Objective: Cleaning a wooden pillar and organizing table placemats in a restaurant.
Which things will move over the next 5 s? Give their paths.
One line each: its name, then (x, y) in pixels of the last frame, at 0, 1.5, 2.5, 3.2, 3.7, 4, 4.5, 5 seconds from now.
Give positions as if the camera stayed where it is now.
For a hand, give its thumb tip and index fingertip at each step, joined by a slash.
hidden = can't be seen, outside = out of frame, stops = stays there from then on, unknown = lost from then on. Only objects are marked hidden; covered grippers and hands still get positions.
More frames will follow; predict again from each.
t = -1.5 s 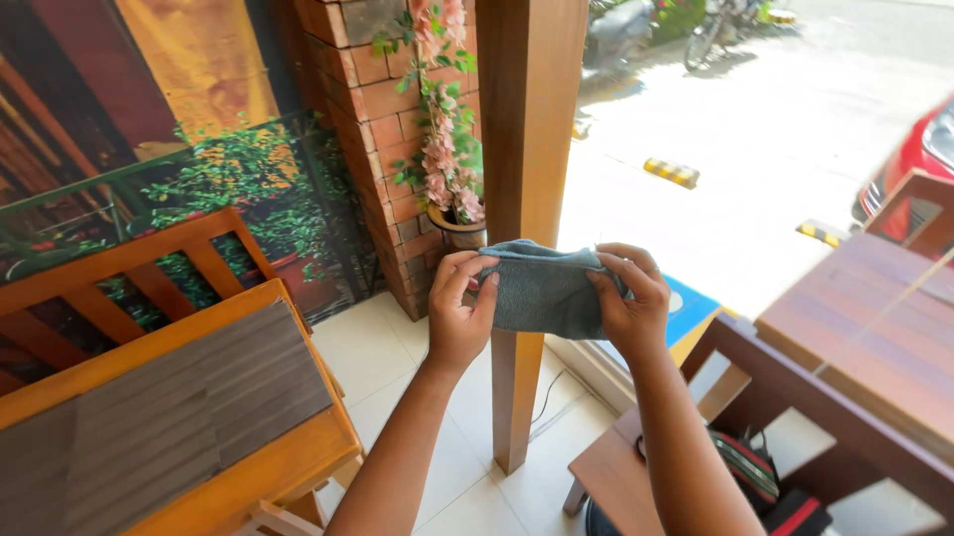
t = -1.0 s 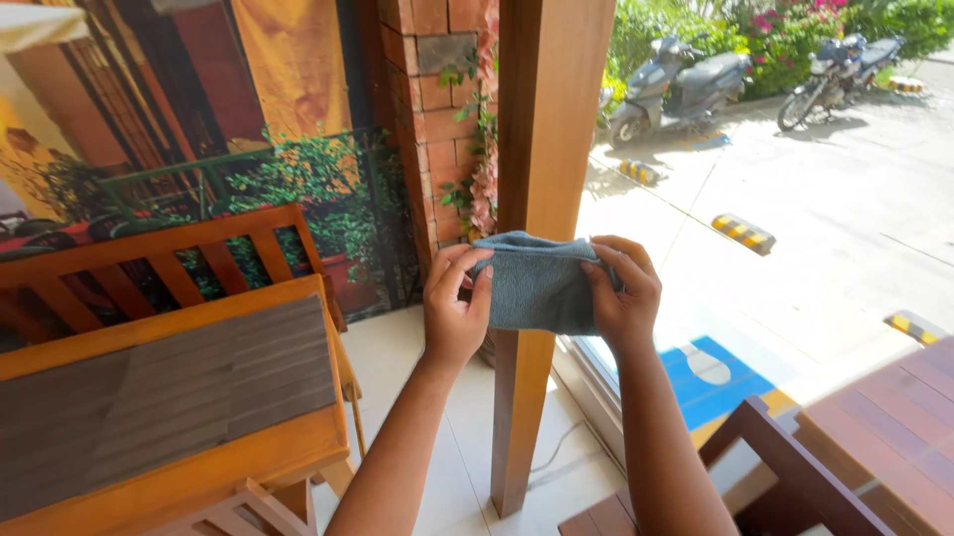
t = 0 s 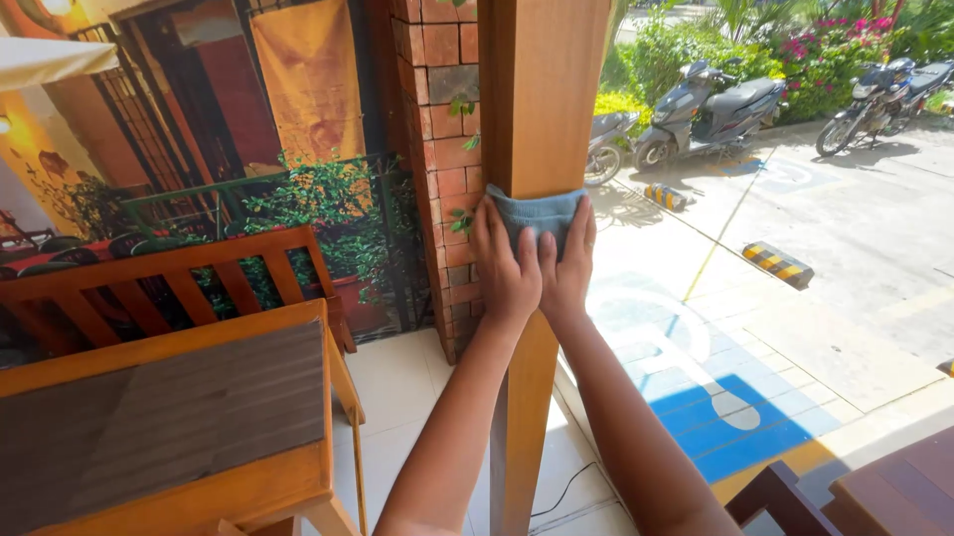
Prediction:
blue cleaning cloth: (535, 217) (546, 321) (553, 271) (527, 266) (533, 232) (544, 233) (558, 242) (551, 251)
left hand: (528, 231)/(492, 199) (544, 332)/(502, 300) (552, 287)/(507, 249) (520, 281)/(483, 247) (521, 251)/(485, 213) (520, 250)/(506, 212) (544, 249)/(536, 211) (538, 236)/(536, 204)
right hand: (547, 235)/(588, 198) (555, 328)/(595, 295) (566, 280)/(607, 250) (539, 275)/(572, 242) (544, 243)/(574, 210) (555, 246)/(588, 214) (554, 257)/(593, 233) (555, 258)/(592, 231)

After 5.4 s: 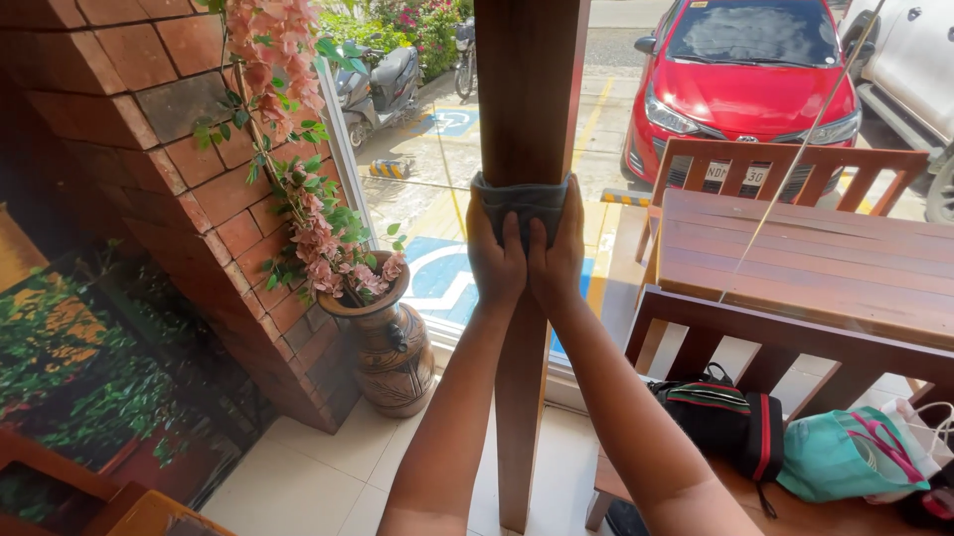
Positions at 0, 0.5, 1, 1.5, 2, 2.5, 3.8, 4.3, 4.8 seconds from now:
blue cleaning cloth: (523, 207) (493, 218) (471, 279) (468, 255) (474, 233) (474, 294) (504, 199) (552, 204) (557, 211)
left hand: (507, 214)/(478, 181) (476, 224)/(461, 191) (450, 285)/(441, 255) (445, 253)/(440, 224) (451, 240)/(443, 207) (452, 299)/(445, 266) (503, 211)/(456, 181) (554, 218)/(510, 192) (582, 236)/(542, 213)
right hand: (538, 220)/(574, 180) (504, 225)/(545, 191) (482, 286)/(523, 259) (485, 261)/(521, 229) (490, 242)/(525, 211) (491, 303)/(525, 278) (540, 205)/(560, 161) (584, 205)/(582, 166) (571, 203)/(571, 169)

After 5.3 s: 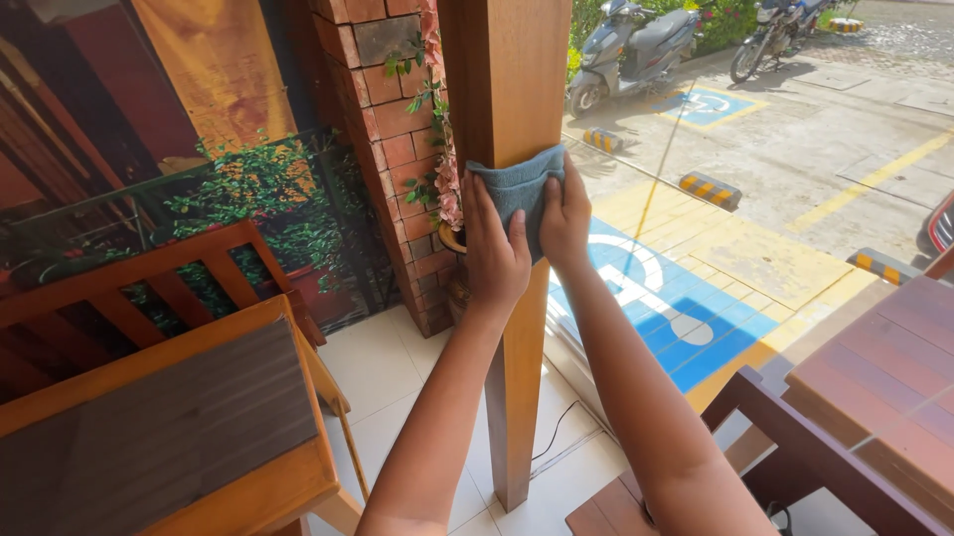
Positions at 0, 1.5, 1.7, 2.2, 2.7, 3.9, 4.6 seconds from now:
blue cleaning cloth: (520, 194) (577, 198) (569, 185) (568, 194) (570, 217) (539, 299) (364, 535)
left hand: (521, 210)/(475, 174) (575, 213)/(533, 192) (567, 200)/(524, 177) (571, 208)/(528, 183) (574, 229)/(532, 203) (506, 307)/(495, 299) outside
right hand: (554, 179)/(563, 149) (599, 194)/(611, 161) (591, 182)/(601, 148) (594, 192)/(603, 157) (595, 209)/(604, 178) (562, 260)/(577, 244) (391, 472)/(383, 457)

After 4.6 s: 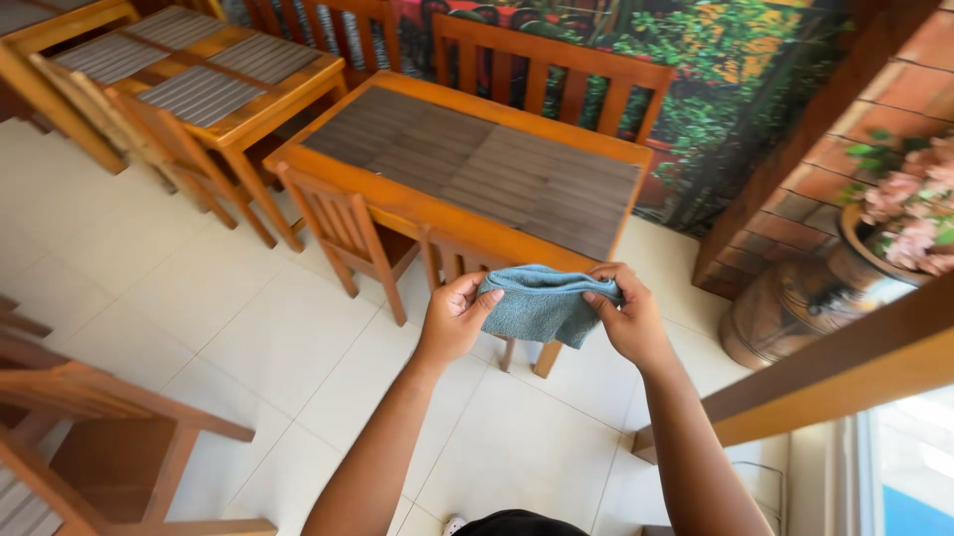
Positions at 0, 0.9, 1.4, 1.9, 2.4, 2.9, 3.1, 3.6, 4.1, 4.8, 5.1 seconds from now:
blue cleaning cloth: (541, 304) (363, 291) (334, 250) (312, 233) (265, 209) (246, 168) (235, 159) (217, 147) (254, 151) (260, 132) (242, 127)
left hand: (499, 291)/(506, 280) (262, 268)/(265, 262) (247, 213)/(249, 209) (214, 187)/(216, 183) (149, 153)/(152, 151) (136, 109)/(137, 106) (127, 98)/(129, 95) (102, 77)/(105, 76) (148, 70)/(154, 71) (164, 48)/(168, 45) (152, 43)/(158, 41)
right hand: (585, 295)/(590, 281) (347, 242)/(338, 234) (319, 184)/(311, 177) (284, 162)/(278, 157) (221, 136)/(218, 132) (202, 94)/(200, 89) (188, 80)/(186, 76) (156, 68)/(155, 64) (174, 70)/(176, 65) (182, 49)/(185, 45) (170, 47)/(173, 42)

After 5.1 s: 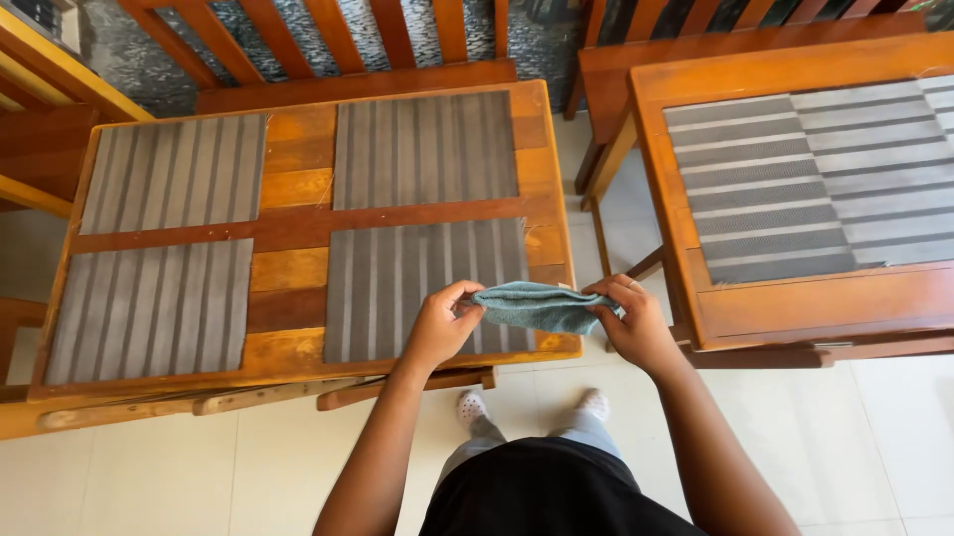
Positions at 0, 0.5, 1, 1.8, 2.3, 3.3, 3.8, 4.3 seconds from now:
blue cleaning cloth: (537, 307) (501, 301) (503, 307) (500, 295) stops
left hand: (484, 308)/(488, 295) (443, 298)/(441, 293) (443, 323)/(445, 318) (549, 355)/(553, 302) (758, 415)/(763, 358) (870, 238)/(861, 204) (842, 155)/(821, 133) (755, 171)/(724, 157)
right hand: (593, 307)/(586, 293) (531, 291)/(520, 278) (522, 317)/(522, 294) (668, 347)/(694, 311) (887, 422)/(932, 388) (940, 259)/outside (907, 166)/(937, 130) (814, 178)/(844, 145)

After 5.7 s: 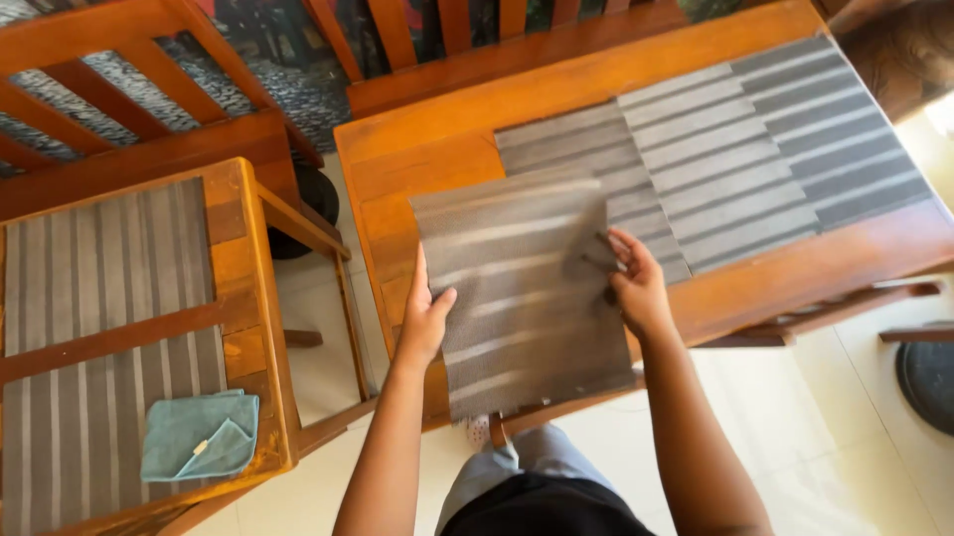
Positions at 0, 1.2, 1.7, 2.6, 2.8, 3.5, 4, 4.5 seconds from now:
dark gray striped placemat: (522, 295) (596, 205) (580, 226) (712, 211) (748, 198) (746, 155) (715, 187) (759, 165)
left hand: (453, 290)/(423, 241) (553, 217)/(528, 198) (542, 225)/(531, 225) (659, 220)/(637, 189) (701, 203)/(681, 172) (711, 163)/(675, 149) (679, 193)/(654, 189) (728, 164)/(712, 164)
right hand: (611, 280)/(611, 228) (669, 206)/(669, 176) (643, 210)/(648, 200) (806, 190)/(803, 176) (842, 175)/(841, 162) (831, 144)/(835, 125) (788, 171)/(784, 165) (826, 140)/(824, 125)

